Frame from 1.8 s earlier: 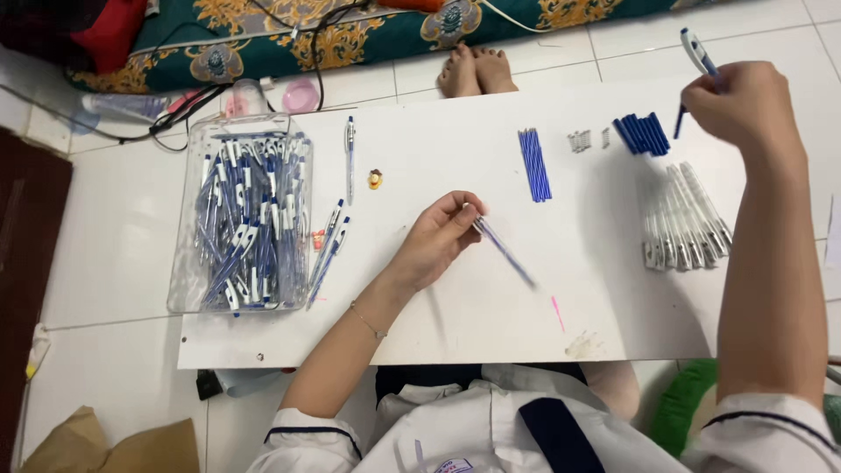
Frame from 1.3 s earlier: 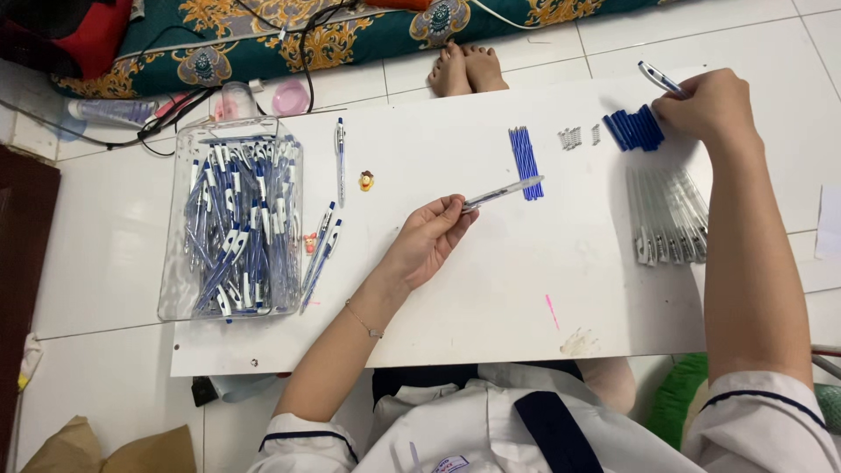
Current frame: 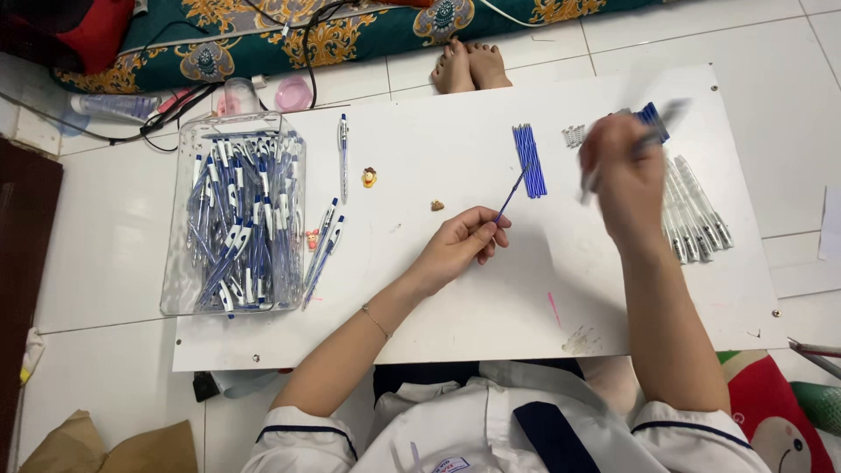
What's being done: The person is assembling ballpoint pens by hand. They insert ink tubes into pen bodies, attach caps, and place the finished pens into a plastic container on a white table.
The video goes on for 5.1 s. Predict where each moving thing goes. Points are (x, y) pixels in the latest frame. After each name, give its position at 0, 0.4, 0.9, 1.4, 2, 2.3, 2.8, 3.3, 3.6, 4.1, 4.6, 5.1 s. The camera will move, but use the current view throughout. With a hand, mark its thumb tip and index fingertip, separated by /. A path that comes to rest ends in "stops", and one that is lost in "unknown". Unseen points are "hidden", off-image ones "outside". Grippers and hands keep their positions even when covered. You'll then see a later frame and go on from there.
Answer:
blue and white ballpoint pen: (647, 134) (573, 165) (614, 107) (632, 94) (595, 224) (603, 223) (599, 199) (549, 225) (545, 232) (546, 237) (587, 193) (668, 163)
clear pen barrel with white clip: (607, 155) (547, 169) (620, 122) (644, 108) (612, 209) (626, 212) (629, 221) (633, 231) stops
ballpoint pen with clear barrel: (343, 156) (343, 156) (343, 156) (343, 156) (343, 156) (343, 156) (347, 151) (479, 180) (483, 186) (488, 189) (493, 200) (493, 208)
thin blue ink refill: (507, 201) (506, 203) (497, 175) (511, 164) (516, 159) (520, 165) hidden hidden hidden hidden hidden hidden
dark blue pen plunger: hidden hidden hidden hidden hidden hidden hidden hidden hidden hidden (525, 167) (589, 146)
left hand: (493, 226)/(507, 225) (499, 227)/(512, 226) (488, 202)/(477, 214) (518, 183)/(499, 190) (521, 187)/(515, 168) (498, 192)/(490, 162) (348, 178)/(336, 169) (477, 211)/(475, 189) (481, 217)/(480, 200) (485, 221)/(482, 205) (487, 225)/(489, 208) (477, 231)/(486, 218)
right hand: (611, 111)/(582, 143) (512, 180)/(522, 176) (601, 134)/(607, 145) (620, 121)/(637, 141) (617, 241)/(629, 210) (630, 224)/(641, 209) (561, 177)/(523, 193) (498, 195)/(508, 193) (495, 200)/(505, 200) (496, 201)/(503, 207) (536, 161)/(521, 151) (633, 119)/(609, 120)

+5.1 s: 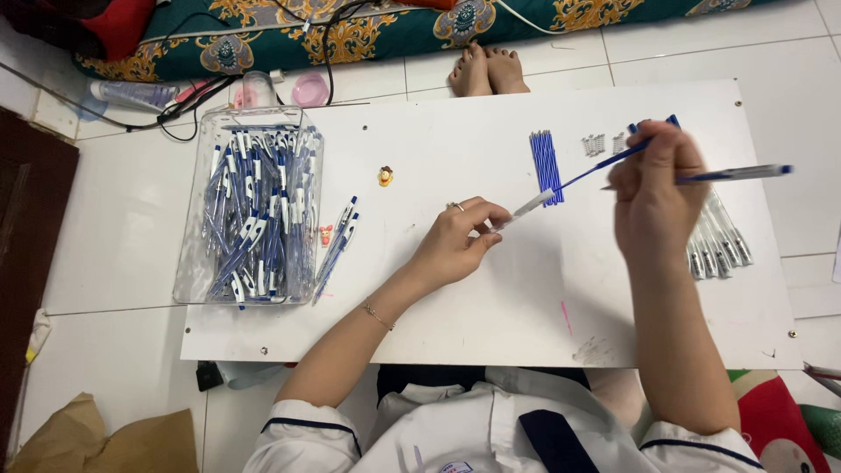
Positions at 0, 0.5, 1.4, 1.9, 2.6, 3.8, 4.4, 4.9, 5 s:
blue and white ballpoint pen: (703, 177) (685, 161) (641, 117) (656, 124) (653, 126) (697, 130) (597, 155) (588, 129) (593, 123)
ballpoint pen with clear barrel: (516, 214) (518, 218) (501, 204) (501, 217) (506, 234) (626, 138) (578, 179) (597, 195) (601, 198)
thin blue ink refill: hidden hidden hidden hidden hidden (525, 200) (525, 198) (520, 172) (531, 167)
dark blue pen plunger: (620, 156) (605, 166) (635, 155) (633, 147) (642, 134) hidden (641, 139) stops
left hand: (496, 237)/(507, 224) (498, 242)/(516, 223) (494, 225)/(512, 210) (502, 218)/(509, 207) (504, 218)/(504, 193) (502, 218)/(520, 217) (510, 217)/(527, 219) (514, 197)/(502, 213) (525, 197)/(509, 210)
right hand: (668, 131)/(642, 132) (632, 140)/(618, 139) (623, 130)/(652, 150) (661, 145)/(677, 161) (660, 146)/(658, 151) (645, 117)/(622, 122) (540, 166)/(544, 165) (577, 154)/(592, 149) (580, 146)/(597, 143)

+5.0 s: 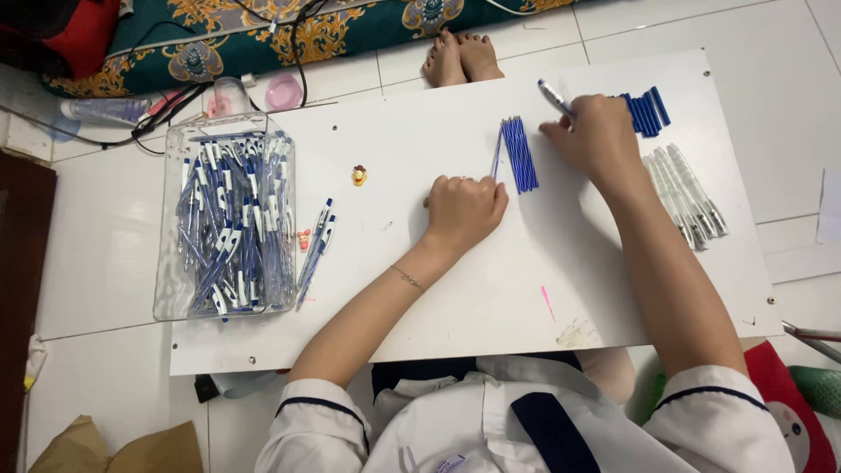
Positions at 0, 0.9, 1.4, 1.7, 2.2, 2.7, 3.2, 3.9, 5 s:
blue and white ballpoint pen: (561, 104) (598, 210) (522, 191) (537, 207) (529, 232) (525, 238) (522, 249) (521, 244) (533, 239)
ballpoint pen with clear barrel: (570, 180) (604, 200) (609, 225) stops
ballpoint pen with clear barrel: (315, 240) (316, 212) (316, 195) (391, 182) (453, 219) (456, 219) (457, 210) (457, 210) (459, 218)
left hand: (498, 184)/(485, 199) (327, 226)/(321, 208) (326, 191)/(312, 186) (386, 184)/(395, 170) (460, 215)/(462, 185) (463, 218)/(462, 190) (462, 215)/(459, 195) (466, 217)/(461, 199) (466, 225)/(462, 213)
right hand: (551, 129)/(567, 124) (610, 222)/(617, 199) (504, 173)/(463, 205) (480, 204)/(487, 197) (471, 216)/(480, 213) (468, 222)/(477, 221) stops

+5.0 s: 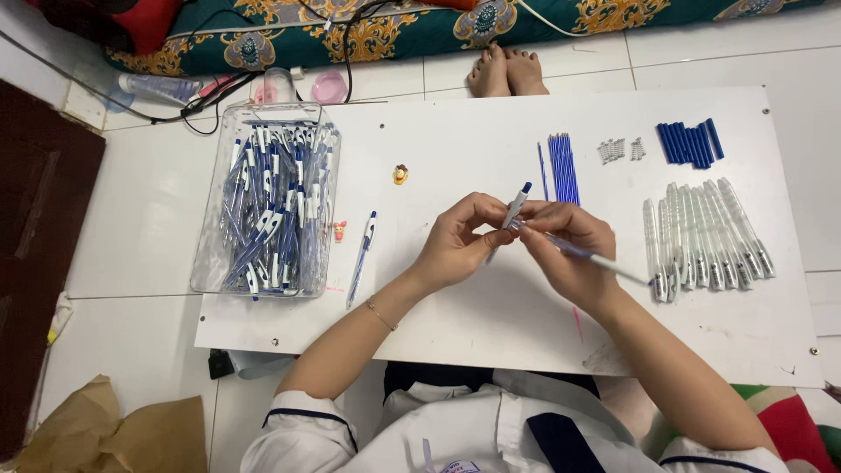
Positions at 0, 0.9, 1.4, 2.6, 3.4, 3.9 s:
blue and white ballpoint pen: (581, 254) (570, 260) (559, 276) (717, 97) (689, 107) (685, 111)
ballpoint pen with clear barrel: (507, 223) (506, 219) (510, 218) (508, 257) (539, 203) (522, 193)
left hand: (510, 232)/(508, 220) (512, 229)/(507, 208) (512, 231)/(508, 208) (521, 243)/(522, 213) (500, 214)/(513, 207) (493, 202)/(506, 203)
right hand: (516, 230)/(524, 228) (515, 227)/(521, 228) (514, 232)/(523, 237) (665, 120)/(669, 127) (662, 124)/(668, 126) (680, 130)/(677, 144)

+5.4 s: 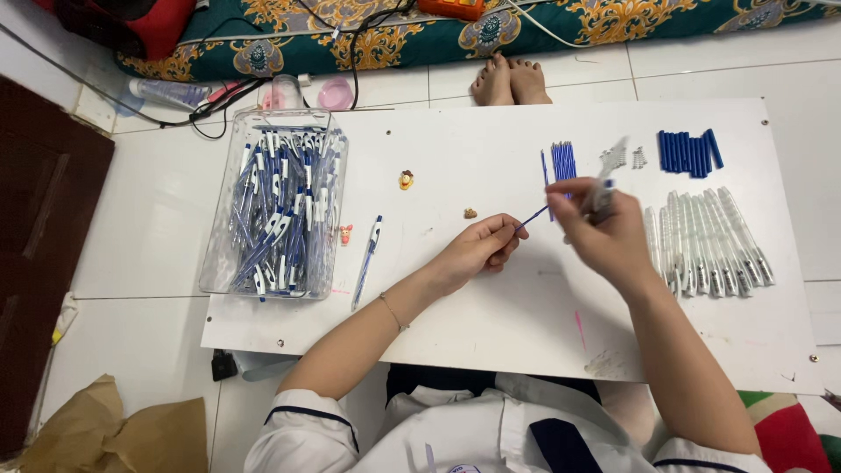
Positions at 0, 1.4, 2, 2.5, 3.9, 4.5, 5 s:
blue and white ballpoint pen: (599, 200) (527, 380) (564, 370) (556, 342) (685, 144) (612, 275) (668, 277)
ballpoint pen with clear barrel: (598, 187) (519, 384) (559, 367) (559, 345) (711, 132) (626, 250) (634, 255)
ballpoint pen with clear barrel: (367, 261) (367, 261) (367, 261) (367, 261) (367, 261) (363, 253) (452, 171)
thin blue ink refill: (528, 221) (490, 183) (486, 181) (524, 201) (557, 181) (550, 180) (550, 180)
small metal spring: hidden hidden (557, 325) (548, 283) hidden hidden hidden
left hand: (511, 227)/(527, 235) (476, 201)/(485, 209) (476, 200)/(480, 206) (504, 212)/(502, 215) (568, 204)/(556, 183) (380, 275)/(361, 256) (457, 198)/(463, 170)
right hand: (546, 205)/(552, 192) (514, 347)/(533, 347) (585, 342)/(582, 339) (582, 325)/(561, 282) (697, 171)/(691, 181) (628, 266)/(651, 251) (653, 238)/(573, 243)

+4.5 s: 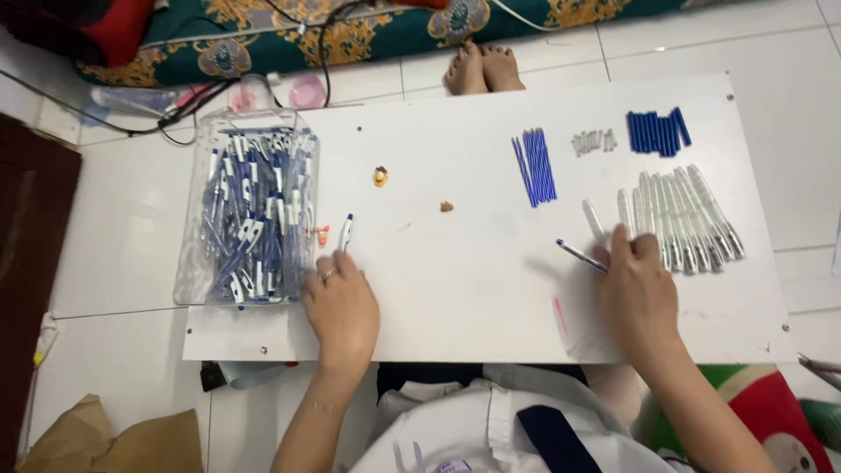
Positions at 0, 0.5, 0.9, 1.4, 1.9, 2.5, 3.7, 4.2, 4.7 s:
blue and white ballpoint pen: (587, 259) (634, 258) (538, 249) (532, 256) (597, 206) (766, 104) (721, 91) (579, 165) (641, 134)
ballpoint pen with clear barrel: (599, 233) (607, 238) (615, 244) stops
ballpoint pen with clear barrel: (340, 252) (421, 165) (471, 190) (482, 192) (496, 217) (484, 214) (520, 214) (528, 170) (622, 137)
dark blue pen plunger: hidden hidden hidden hidden (531, 179) (689, 103) (681, 122) (688, 126) (688, 126)
left hand: (358, 274)/(338, 256) (425, 193)/(430, 163) (477, 210)/(480, 182) (483, 214)/(483, 197) (493, 228)/(504, 219) (484, 237)/(491, 180) (483, 215)/(490, 207) (481, 213)/(499, 210) (490, 221)/(505, 219)
right hand: (602, 249)/(624, 233) (617, 221)/(543, 230) (485, 221)/(496, 218) (489, 211)/(496, 221) (524, 180)/(515, 175) (681, 103)/(694, 88) (688, 107)/(678, 109) (520, 172)/(524, 169) (592, 128)/(582, 133)

